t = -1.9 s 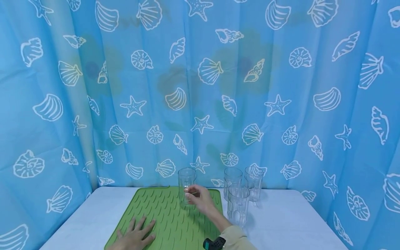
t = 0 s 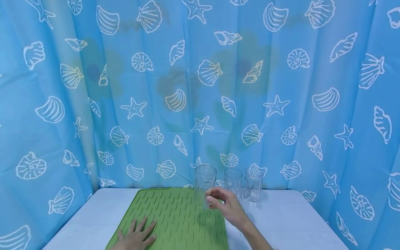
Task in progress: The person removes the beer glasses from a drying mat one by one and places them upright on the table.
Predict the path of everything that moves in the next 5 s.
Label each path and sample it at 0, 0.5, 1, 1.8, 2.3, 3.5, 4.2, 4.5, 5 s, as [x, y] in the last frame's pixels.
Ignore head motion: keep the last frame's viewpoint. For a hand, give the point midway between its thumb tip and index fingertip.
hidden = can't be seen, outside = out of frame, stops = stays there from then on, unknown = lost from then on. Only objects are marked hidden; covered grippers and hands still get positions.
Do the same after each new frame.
clear glass beer mug: [206, 186] [208, 179] [212, 175] [213, 174] [212, 173] [211, 173] [208, 175] [208, 177] [210, 180]
left hand: [162, 227] [162, 226] [166, 221] [191, 181] [195, 172] [200, 170] [195, 167] [196, 167] [198, 167]
right hand: [210, 193] [214, 186] [220, 181] [222, 180] [223, 179] [223, 178] [238, 173] [238, 173] [230, 177]

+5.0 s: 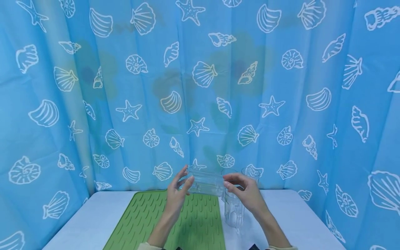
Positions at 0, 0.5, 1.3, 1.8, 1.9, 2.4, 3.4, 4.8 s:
clear glass beer mug: [206, 182] [205, 188] [204, 192] [204, 191] [205, 191] [207, 184] [219, 175] [251, 178]
left hand: [194, 169] [197, 172] [200, 175] [200, 175] [200, 175] [198, 174] [188, 182] [159, 228]
right hand: [226, 178] [215, 188] [210, 197] [210, 196] [210, 196] [214, 190] [227, 180] [257, 179]

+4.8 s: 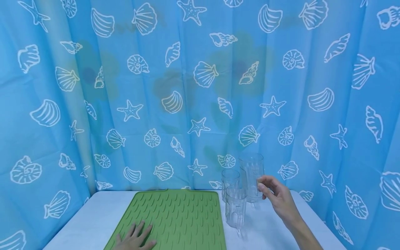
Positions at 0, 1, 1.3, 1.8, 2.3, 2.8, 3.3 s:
clear glass beer mug: [252, 178] [259, 187] [257, 193] [257, 201] [256, 206] [257, 208] hidden
right hand: [258, 179] [266, 190] [266, 195] [267, 204] [268, 209] [268, 214] unknown

